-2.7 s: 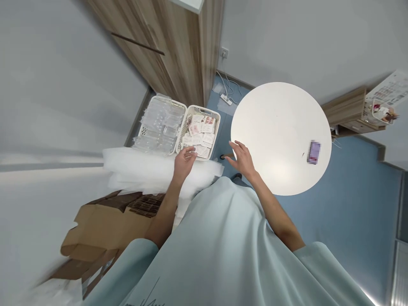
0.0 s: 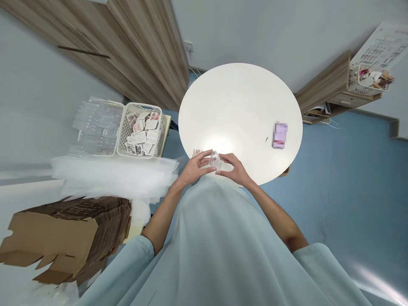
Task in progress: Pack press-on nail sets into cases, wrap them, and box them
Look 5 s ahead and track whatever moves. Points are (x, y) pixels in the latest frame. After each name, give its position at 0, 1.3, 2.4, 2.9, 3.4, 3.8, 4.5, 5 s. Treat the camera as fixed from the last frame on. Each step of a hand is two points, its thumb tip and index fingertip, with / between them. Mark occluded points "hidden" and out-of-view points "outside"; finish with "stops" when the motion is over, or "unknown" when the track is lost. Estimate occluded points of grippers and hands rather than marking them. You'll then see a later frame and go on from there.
press-on nail set card: (197, 154) (197, 154) (198, 155) (200, 149) (195, 157) (199, 165) (192, 172) (183, 168)
clear hinged plastic case: (216, 162) (195, 162) (155, 168) (168, 161) (191, 152) (198, 155) (189, 163) (179, 165)
left hand: (216, 169)/(215, 151) (191, 180)/(191, 151) (158, 174)/(157, 163) (170, 165)/(170, 155) (189, 159)/(191, 145) (195, 161)/(197, 147) (186, 169)/(190, 155) (177, 160)/(184, 152)
right hand: (215, 173)/(217, 154) (204, 152)/(207, 156) (200, 158)/(203, 152) (205, 147)/(209, 146) (201, 154)/(206, 152) (204, 161)/(206, 159) (202, 142)/(204, 146) (193, 154)/(196, 153)

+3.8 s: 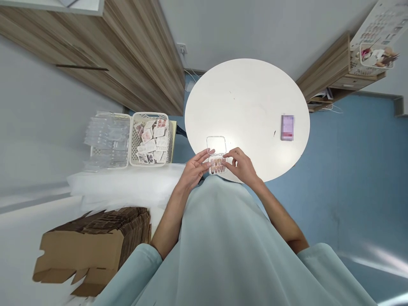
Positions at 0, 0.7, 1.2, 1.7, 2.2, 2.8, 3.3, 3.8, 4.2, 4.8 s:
press-on nail set card: (217, 166) (212, 173) (206, 169) (211, 162) (212, 159) (207, 159) stops
clear hinged plastic case: (217, 156) (212, 163) (208, 166) (212, 162) (213, 158) (207, 157) stops
left hand: (213, 163)/(211, 148) (205, 172)/(205, 157) (196, 164)/(200, 155) (201, 162)/(204, 150) (202, 160)/(200, 148) (201, 164)/(198, 155) (203, 160)/(201, 155) (205, 162)/(204, 156) (189, 170)/(189, 164) (143, 188)/(137, 184)
right hand: (222, 162)/(222, 159) (218, 143)/(219, 147) (213, 155)/(214, 155) (217, 171)/(220, 164) (218, 165)/(221, 169) (210, 163)/(214, 168) (212, 160)/(212, 165) (214, 163)/(215, 168) (204, 162)/(207, 163) (147, 182)/(150, 181)

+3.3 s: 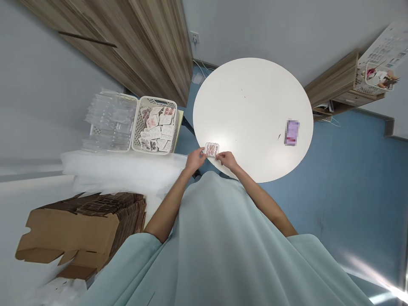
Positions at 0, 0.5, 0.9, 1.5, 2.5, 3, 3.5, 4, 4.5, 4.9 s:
white foam wrap sheet: hidden hidden hidden (114, 174) (104, 179) (212, 133) (249, 145) stops
left hand: (208, 154)/(205, 148) (208, 157)/(208, 150) (193, 162)/(193, 156) (143, 175)/(137, 170) (154, 182)/(157, 178) (216, 158)/(211, 152) (242, 149)/(238, 146) (241, 152)/(237, 150) (242, 150)/(238, 153) (243, 153)/(240, 154)
right hand: (217, 155)/(217, 160) (218, 158)/(218, 163) (209, 156)/(211, 158) (150, 169)/(153, 169) (148, 166)/(157, 165) (227, 147)/(231, 149) (255, 146)/(257, 150) (251, 146)/(253, 149) (250, 149)/(251, 153) (244, 155)/(243, 155)

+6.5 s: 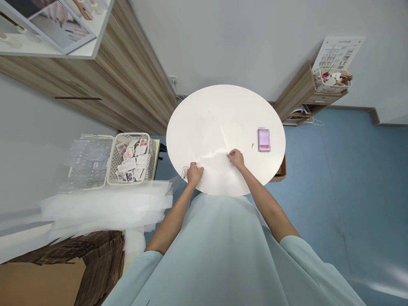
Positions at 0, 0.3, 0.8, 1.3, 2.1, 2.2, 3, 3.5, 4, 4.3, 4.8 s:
press-on nail set card: (186, 172) (186, 172) (186, 172) (192, 171) (217, 171) (220, 171) (219, 175) hidden hidden hidden hidden
clear hinged plastic case: (186, 172) (186, 172) (186, 172) (192, 171) (219, 170) (220, 171) (220, 174) (218, 175) (216, 176) (216, 176) hidden
white foam wrap sheet: (214, 153) (217, 154) (220, 157) (219, 156) (224, 158) (225, 158) (221, 155) (214, 153) (213, 153) (213, 154) (215, 156)
left hand: (202, 168)/(197, 164) (202, 165)/(199, 160) (205, 161)/(202, 155) (192, 177)/(193, 166) (219, 177)/(221, 167) (218, 178)/(220, 167) (217, 182)/(219, 168) (214, 172)/(213, 175) (209, 175)/(209, 176) (208, 175)/(209, 177) (221, 187)/(220, 174)
right hand: (228, 155)/(230, 155) (233, 156)/(236, 157) (236, 166)/(240, 165) (237, 161)/(241, 162) (238, 174)/(241, 174) (239, 175)/(240, 175) (231, 175)/(233, 177) (215, 179)/(214, 180) (221, 176)/(223, 179) (220, 176)/(224, 180) (219, 176)/(227, 180)

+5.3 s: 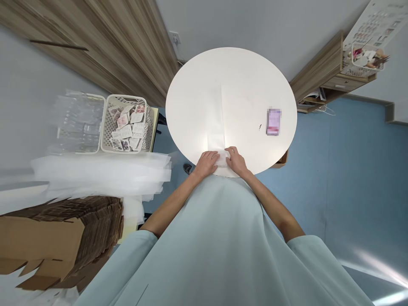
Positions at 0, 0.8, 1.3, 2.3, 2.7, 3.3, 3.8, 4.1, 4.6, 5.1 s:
white foam wrap sheet: (217, 133) (216, 129) (215, 128) (215, 136) (215, 135) (215, 131) (214, 145) (213, 140) stops
left hand: (214, 166)/(221, 156) (213, 153)/(212, 146) (212, 145)/(207, 135) (217, 156)/(214, 150) (213, 148)/(210, 150) (215, 147)/(217, 137) (213, 163)/(214, 149) (213, 153)/(211, 149) (211, 145)/(207, 144) (213, 149)/(215, 138)
right hand: (228, 157)/(225, 151) (224, 150)/(223, 148) (223, 145)/(224, 142) (221, 155)/(220, 150) (222, 146)/(222, 146) (217, 148)/(216, 134) (219, 163)/(218, 150) (220, 151)/(219, 149) (221, 143)/(222, 144) (218, 152)/(216, 138)

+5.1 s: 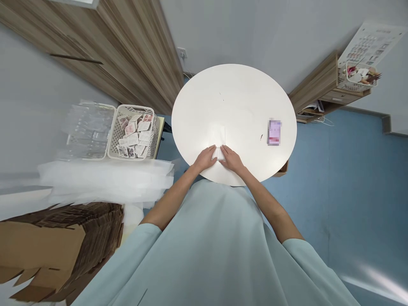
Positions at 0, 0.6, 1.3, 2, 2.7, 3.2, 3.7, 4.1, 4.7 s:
white foam wrap sheet: (218, 148) (218, 155) (219, 148) (219, 164) (217, 154) (213, 155) (196, 155) (195, 155) (182, 164)
left hand: (216, 158)/(218, 147) (215, 162)/(214, 159) (214, 152)/(217, 145) (216, 172)/(218, 164) (215, 155)/(213, 155) (208, 157)/(202, 153) (194, 161)/(191, 158) (193, 160)/(189, 158) (137, 192)/(136, 184)
right hand: (220, 160)/(219, 147) (223, 161)/(222, 158) (221, 153)/(220, 145) (220, 172)/(218, 164) (221, 152)/(219, 147) (220, 155)/(219, 153) (199, 167)/(199, 160) (198, 167)/(198, 159) (173, 178)/(175, 168)

